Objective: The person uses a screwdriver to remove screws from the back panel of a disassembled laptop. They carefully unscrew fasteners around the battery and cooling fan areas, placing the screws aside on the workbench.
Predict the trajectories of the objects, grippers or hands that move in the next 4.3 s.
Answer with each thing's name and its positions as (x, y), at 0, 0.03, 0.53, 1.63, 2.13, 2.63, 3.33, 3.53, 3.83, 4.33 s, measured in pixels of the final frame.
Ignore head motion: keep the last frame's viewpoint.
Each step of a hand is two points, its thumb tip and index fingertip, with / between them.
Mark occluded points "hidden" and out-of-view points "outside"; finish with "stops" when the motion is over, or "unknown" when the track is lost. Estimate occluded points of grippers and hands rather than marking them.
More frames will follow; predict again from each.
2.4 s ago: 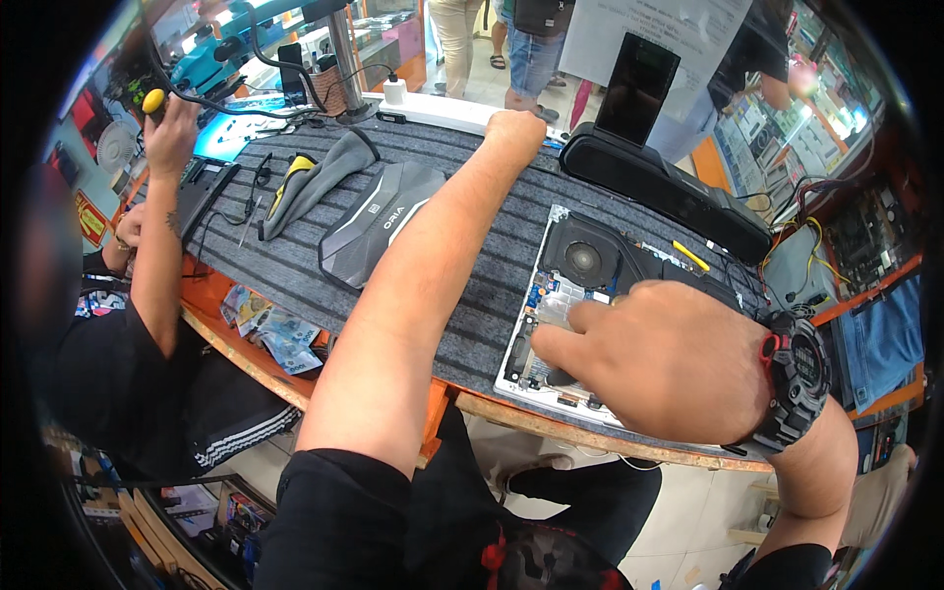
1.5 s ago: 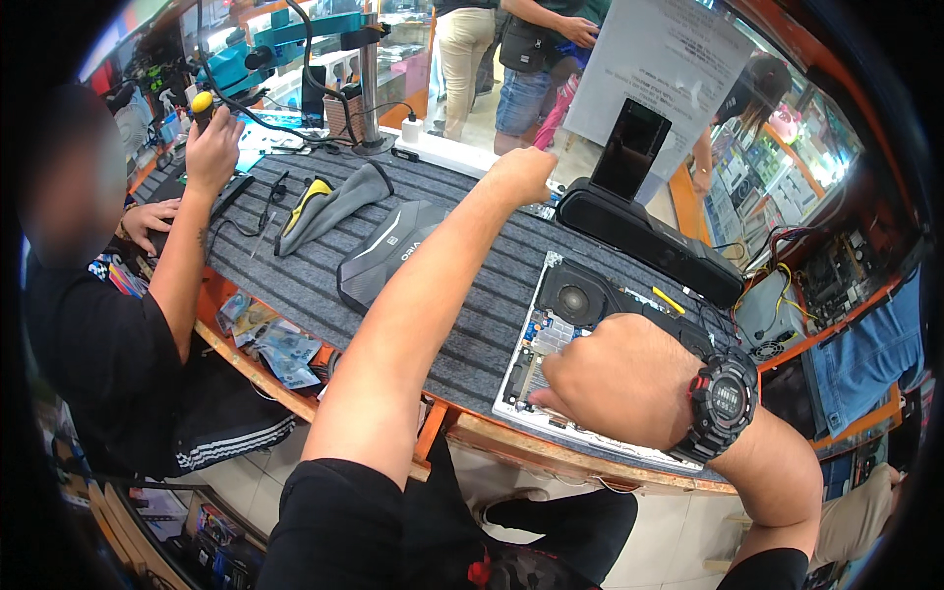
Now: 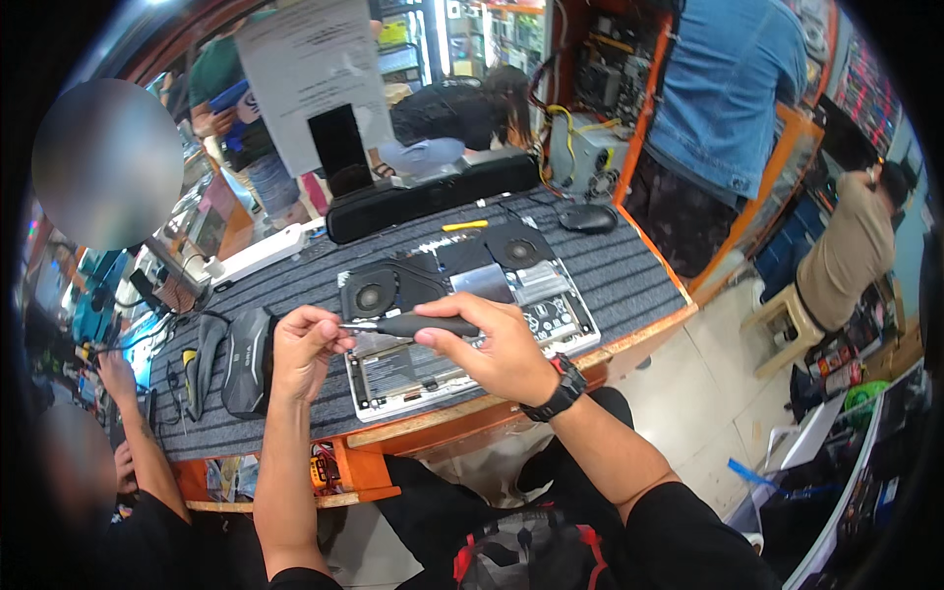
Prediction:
black-handled screwdriver: (416, 324) (414, 324) (394, 315) (389, 260) (583, 234) (586, 234) (543, 232) (436, 247) (354, 298) (459, 295)
left hand: (328, 321)/(329, 320) (327, 321)/(329, 320) (304, 314)/(311, 312) (325, 306)/(331, 299) (300, 300)/(317, 291) (287, 309)/(309, 305) (303, 298)/(333, 296) (309, 295)/(339, 294) (312, 292)/(342, 291) (307, 295)/(334, 295)
right hand: (425, 339)/(424, 313) (424, 340)/(423, 312) (415, 335)/(412, 305) (379, 269)/(440, 208) (579, 237)/(624, 184) (578, 242)/(628, 181) (547, 237)/(571, 168) (431, 259)/(450, 161) (359, 320)/(352, 226) (448, 318)/(480, 204)

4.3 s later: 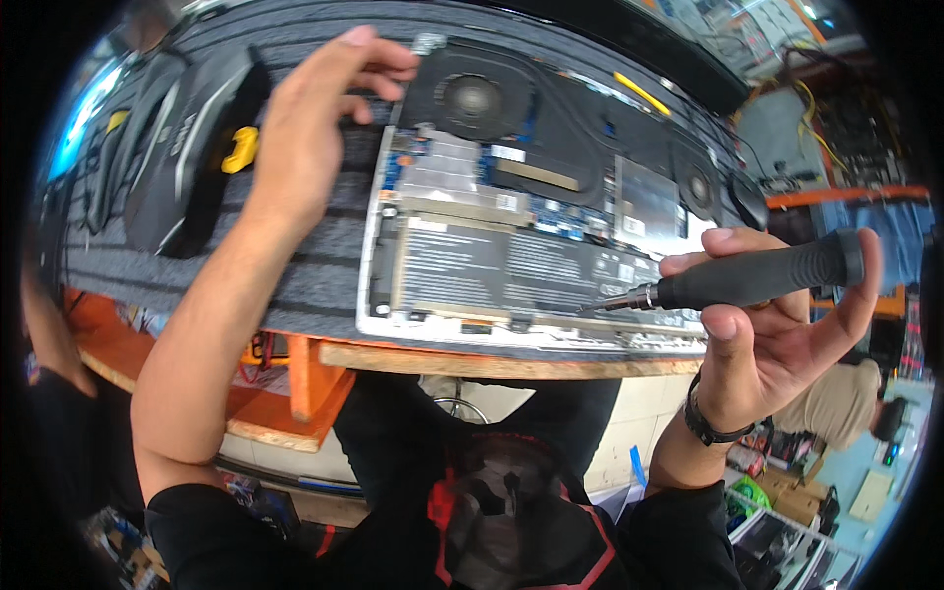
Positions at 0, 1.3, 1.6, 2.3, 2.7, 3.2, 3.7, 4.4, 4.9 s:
black-handled screwdriver: (737, 279) (802, 295) (795, 274) (742, 216) (768, 184) (770, 199) (660, 175) (618, 175) (599, 192)
left hand: (358, 38)/(406, 63) (264, 53)/(313, 59) (279, 49)/(333, 63) (325, 42)/(381, 75) (385, 79)/(404, 96) (410, 70)/(419, 69) (394, 39)/(420, 56) (404, 39)/(426, 59) (401, 28)/(427, 44)
right hand: (707, 309)/(860, 212) (782, 299)/(858, 290) (771, 283)/(855, 263) (700, 243)/(833, 180) (768, 195)/(849, 160) (762, 216)/(836, 162) (614, 218)/(750, 105) (587, 224)/(665, 98) (601, 207)/(660, 156)

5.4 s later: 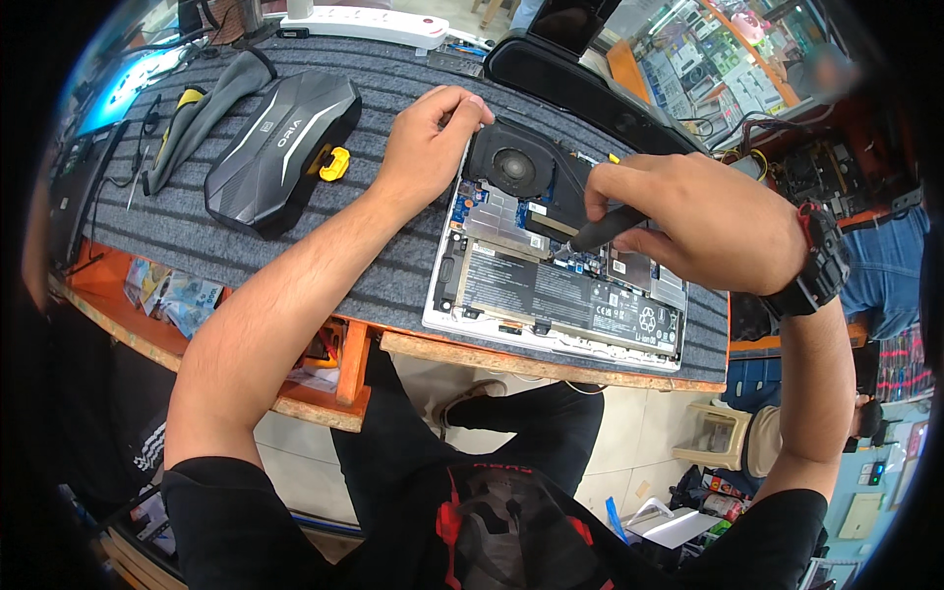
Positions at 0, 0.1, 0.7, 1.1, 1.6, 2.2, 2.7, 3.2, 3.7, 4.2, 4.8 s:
black-handled screwdriver: (602, 232) (588, 239) (592, 233) (647, 209) (650, 326) (738, 329) (717, 320) (720, 323) (728, 366) (651, 392) (645, 392)
left hand: (475, 104)/(483, 120) (475, 104)/(484, 120) (475, 104)/(482, 120) (453, 113)/(461, 115) (577, 338)/(573, 311) (484, 110)/(469, 105) (398, 48)/(393, 45) (502, 104)/(499, 97) (659, 191)/(651, 166) (665, 349)/(662, 331) (643, 355)/(644, 327)
right hand: (606, 239)/(621, 203) (609, 234)/(626, 199) (617, 237)/(629, 217) (664, 222)/(666, 195) (657, 354)/(665, 320) (746, 345)/(738, 333) (724, 333)/(719, 324) (724, 335)/(721, 326) (720, 389)/(724, 360) (645, 413)/(654, 380) (638, 413)/(648, 379)

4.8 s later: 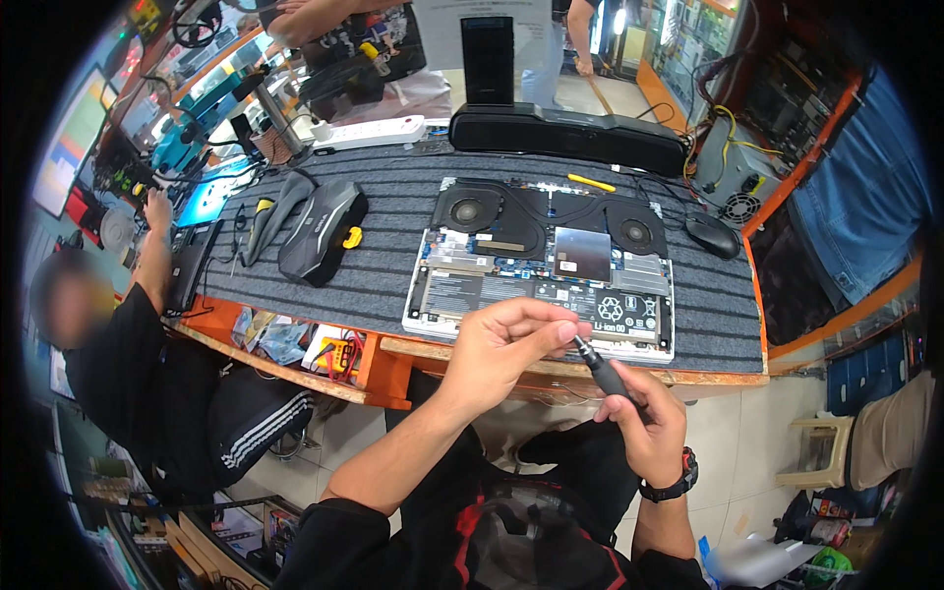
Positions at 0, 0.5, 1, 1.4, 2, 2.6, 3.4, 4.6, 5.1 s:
black-handled screwdriver: (605, 376) (732, 322) (735, 328) (735, 328) (735, 328) hidden hidden (747, 304) (754, 303)
opened white laptop: (541, 265) (541, 265) (549, 272) (539, 326) (615, 379) (549, 290) (542, 276) stops
left hand: (562, 329)/(569, 306) (441, 171)/(432, 177) (456, 171)/(437, 190) (421, 250)/(399, 277) (492, 476)/(502, 489) (636, 418)/(653, 417) (627, 371)/(652, 377) (360, 166)/(383, 165) (350, 179)/(366, 179)
right hand: (608, 401)/(614, 366) (738, 336)/(744, 320) (570, 387)/(538, 376) (621, 412)/(578, 389) (726, 377)/(676, 374) (570, 178)/(593, 219) (543, 166)/(570, 187) (759, 293)/(763, 292) (753, 303)/(763, 291)

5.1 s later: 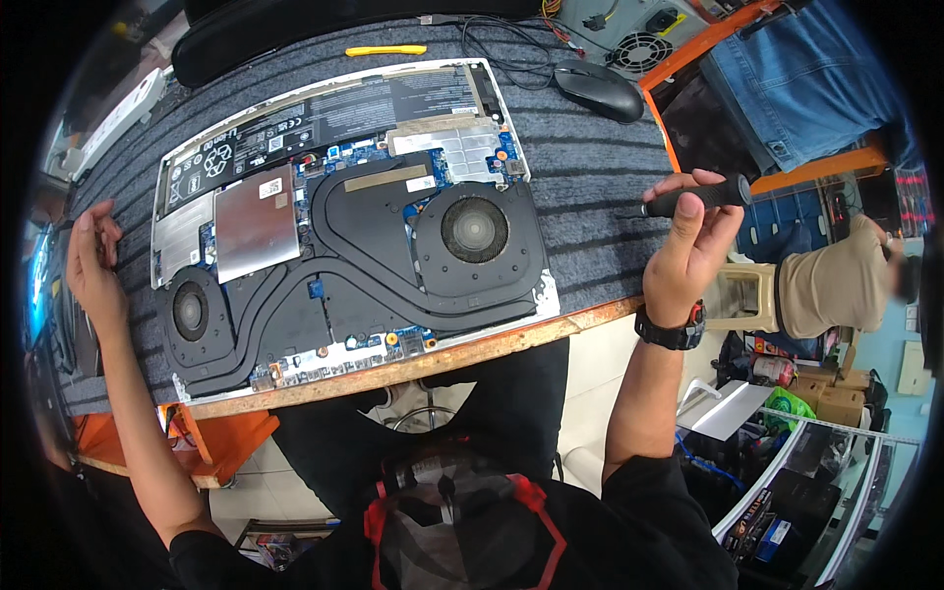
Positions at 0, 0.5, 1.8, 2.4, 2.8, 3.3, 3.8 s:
black-handled screwdriver: (690, 199) (690, 197) (691, 185) (686, 188) (685, 179) (638, 265) (619, 297)
left hand: (87, 220)/(107, 201) (91, 221)/(112, 207) (108, 197)/(131, 188) (110, 197)/(133, 190) (109, 199)/(130, 190) stops
right hand: (686, 195)/(697, 175) (693, 199)/(696, 175) (702, 176)/(748, 155) (701, 181)/(748, 159) (681, 181)/(749, 148) (602, 278)/(725, 212) (567, 300)/(700, 251)

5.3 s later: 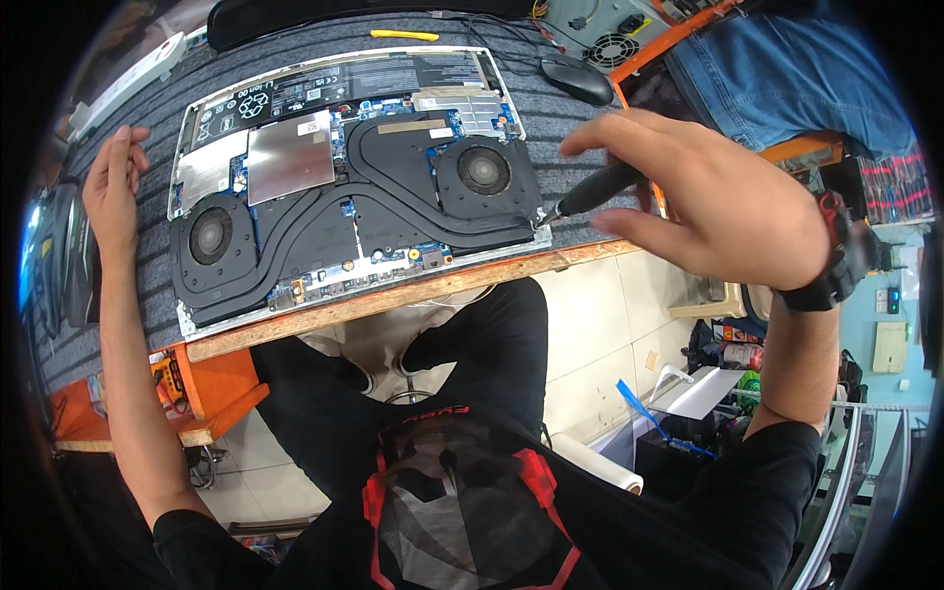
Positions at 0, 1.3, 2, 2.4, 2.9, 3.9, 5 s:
black-handled screwdriver: (593, 192) (594, 215) (630, 157) (555, 132) (638, 168) (648, 173) (497, 58)
left hand: (124, 136)/(143, 129) (147, 125)/(163, 122) (323, 181)/(332, 143) (366, 169)/(382, 163) (177, 54)/(174, 53) (156, 44)/(151, 37) (154, 122)/(166, 122)
right hand: (614, 197)/(600, 160) (621, 229)/(620, 187) (675, 182)/(678, 146) (616, 161)/(630, 116) (640, 188)/(651, 174) (658, 190)/(669, 177) (507, 59)/outside

